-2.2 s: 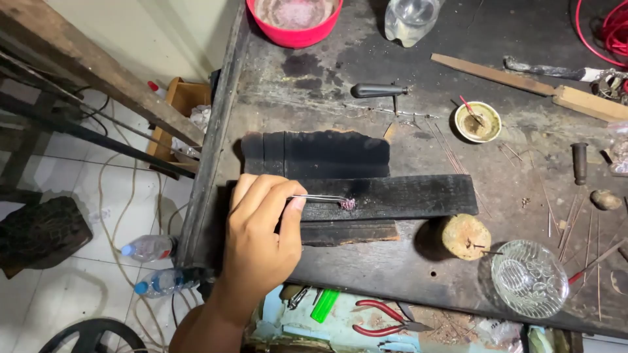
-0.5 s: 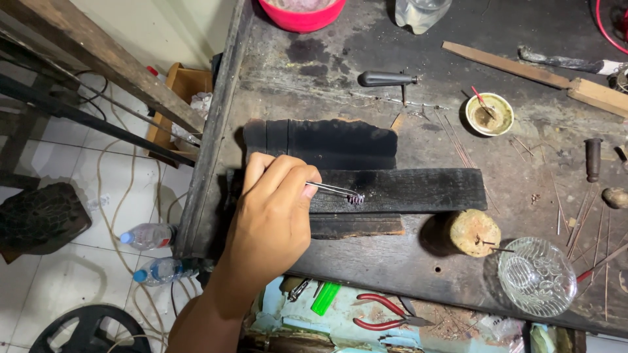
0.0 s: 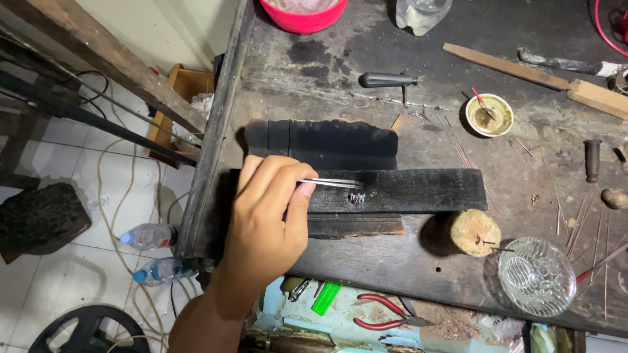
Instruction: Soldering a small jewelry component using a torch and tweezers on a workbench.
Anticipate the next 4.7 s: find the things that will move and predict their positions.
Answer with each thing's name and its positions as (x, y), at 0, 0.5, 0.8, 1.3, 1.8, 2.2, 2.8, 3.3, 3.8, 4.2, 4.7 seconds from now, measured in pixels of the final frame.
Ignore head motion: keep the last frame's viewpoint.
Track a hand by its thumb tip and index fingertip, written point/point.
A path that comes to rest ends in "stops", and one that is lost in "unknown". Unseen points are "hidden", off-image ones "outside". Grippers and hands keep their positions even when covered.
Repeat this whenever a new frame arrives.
metal tweezers: (322, 181) (324, 198) (362, 289) (393, 336) (349, 319) (348, 317) (349, 318) (350, 317) (350, 317) (323, 302) (307, 301)
patterned glass dish: (537, 277) (537, 277) (537, 277) (478, 308) (398, 296) (397, 293) (398, 294) (398, 295) (399, 296) (421, 307) (536, 295)
left hand: (303, 181)/(315, 181) (306, 209)/(307, 204) (375, 283)/(364, 283) (399, 338)/(391, 330) (358, 325)/(355, 311) (358, 322)/(354, 314) (360, 322)/(354, 312) (359, 323)/(355, 313) (358, 321)/(354, 316) (335, 296)/(329, 294) (311, 296)/(304, 298)

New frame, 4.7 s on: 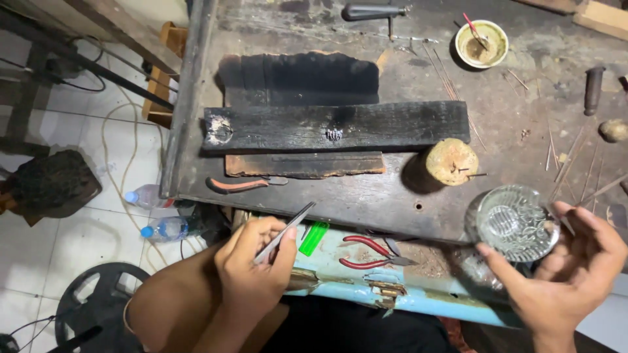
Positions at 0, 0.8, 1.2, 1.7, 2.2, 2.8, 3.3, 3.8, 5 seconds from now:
metal tweezers: (285, 232) (335, 217) (334, 214) (339, 214) (290, 232) (275, 213) (273, 207) (283, 207) (293, 212)
patterned glass dish: (514, 225) (524, 206) stops
left hand: (288, 228)/(282, 230) (336, 222)/(345, 245) (333, 222)/(343, 253) (338, 226)/(348, 253) (291, 222)/(293, 225) (283, 203)/(288, 201) (285, 200)/(290, 196) (295, 202)/(298, 199) (311, 206)/(305, 205)
right hand: (484, 247)/(580, 212) (496, 229)/(568, 209) (495, 227)/(565, 208) (494, 228)/(565, 210) outside outside unknown

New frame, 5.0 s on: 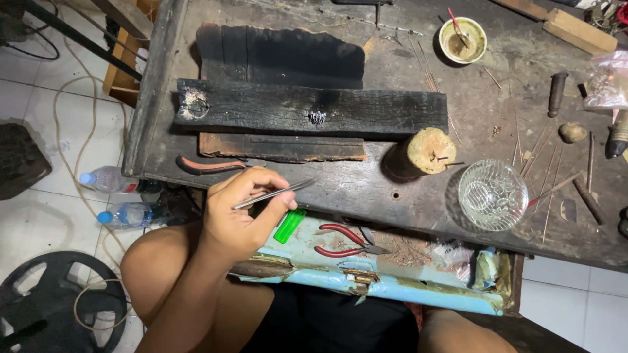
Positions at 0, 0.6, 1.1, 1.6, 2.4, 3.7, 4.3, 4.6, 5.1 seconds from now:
metal tweezers: (274, 194) (279, 198) (276, 198) (277, 195) (264, 181) (265, 109) stops
left hand: (292, 189)/(286, 188) (292, 194)/(291, 196) (288, 194)/(285, 197) (287, 191)/(286, 195) (277, 173)/(273, 178) (281, 108)/(282, 109) stops

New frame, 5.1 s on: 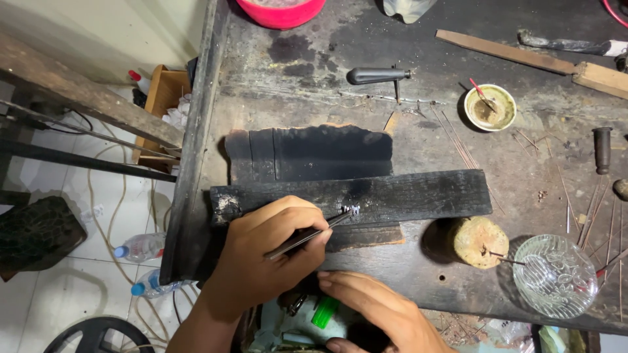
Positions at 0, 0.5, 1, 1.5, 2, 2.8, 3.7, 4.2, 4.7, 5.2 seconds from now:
metal tweezers: (308, 235) (308, 235) (308, 234) (307, 233) (309, 235) (308, 233) (309, 233) (309, 233) (309, 234) (321, 259)
left hand: (325, 233)/(325, 232) (324, 232)/(323, 232) (324, 232)/(322, 231) (324, 231)/(321, 230) (324, 233)/(322, 232) (323, 230)/(322, 232) (322, 231)/(322, 232) (324, 232)/(322, 231) (324, 232)/(322, 231) (355, 295)/(350, 302)
right hand: (328, 345)/(323, 285) (328, 346)/(323, 286) (329, 345)/(324, 286) (326, 346)/(323, 287) (328, 346)/(322, 286) (328, 345)/(323, 288) (328, 346)/(323, 287) (328, 345)/(323, 288) (328, 346)/(323, 288) outside

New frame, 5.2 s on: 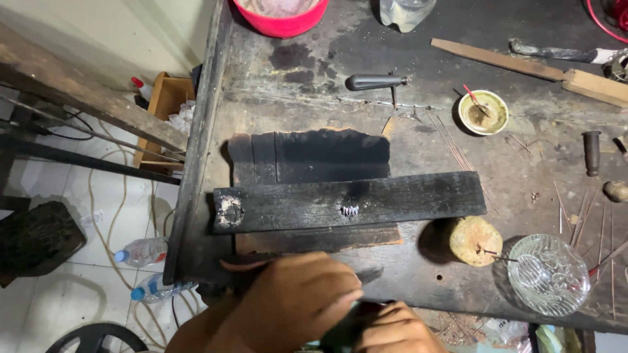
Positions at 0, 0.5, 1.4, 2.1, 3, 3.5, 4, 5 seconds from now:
metal tweezers: (321, 259) (332, 283) (332, 283) (332, 283) (332, 283) (332, 283) (332, 283) (382, 310)
green lighter: (326, 312) (326, 312) (326, 312) (326, 312) (350, 325) (384, 311) (341, 333) (300, 321)
gas soldering torch: hidden hidden hidden outside outside outside outside (325, 335)
left hand: (354, 291)/(350, 298) (253, 290)/(243, 271) (184, 179)/(190, 181) outside outside (392, 322)/outside outside outside

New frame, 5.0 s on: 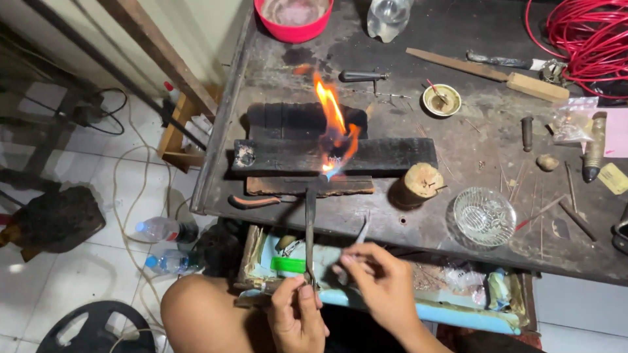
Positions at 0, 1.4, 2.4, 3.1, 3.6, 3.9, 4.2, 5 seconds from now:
metal tweezers: (357, 243) (376, 183) (369, 186) stops
right hand: (344, 258)/(346, 252) (383, 193)/(385, 194) (375, 192)/(380, 190) stops

